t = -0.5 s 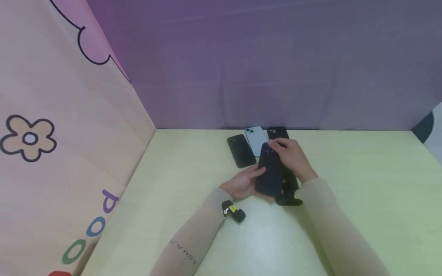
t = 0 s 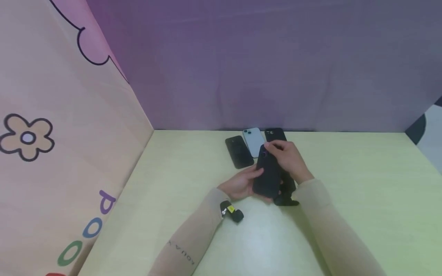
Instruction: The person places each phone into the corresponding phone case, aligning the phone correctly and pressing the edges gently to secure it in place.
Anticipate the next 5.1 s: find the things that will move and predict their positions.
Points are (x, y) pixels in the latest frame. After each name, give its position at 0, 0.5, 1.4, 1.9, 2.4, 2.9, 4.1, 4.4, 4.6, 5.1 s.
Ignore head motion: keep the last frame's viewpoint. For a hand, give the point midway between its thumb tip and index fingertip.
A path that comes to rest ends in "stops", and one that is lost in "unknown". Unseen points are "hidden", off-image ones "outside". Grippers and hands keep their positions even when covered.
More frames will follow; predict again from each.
phone in black case: (268, 172) (267, 173) (267, 172) (267, 173) (268, 174) (267, 171) (267, 164) stops
right hand: (266, 144) (265, 144) (266, 144) (267, 145) (268, 146) (267, 145) (271, 151) (275, 145) (275, 145) (270, 150)

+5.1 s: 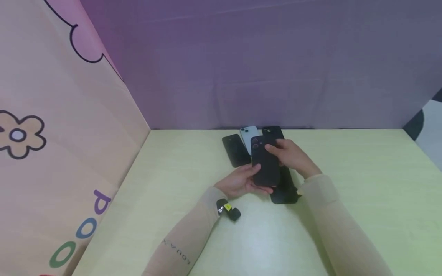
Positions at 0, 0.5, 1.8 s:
right hand: (266, 148) (268, 164) (271, 170)

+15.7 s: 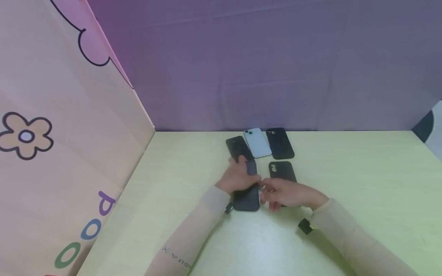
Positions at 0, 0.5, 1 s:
phone in black case: (246, 186) (236, 180) (228, 177)
left hand: (252, 166) (241, 159) (231, 160)
right hand: (261, 192) (263, 186) (266, 180)

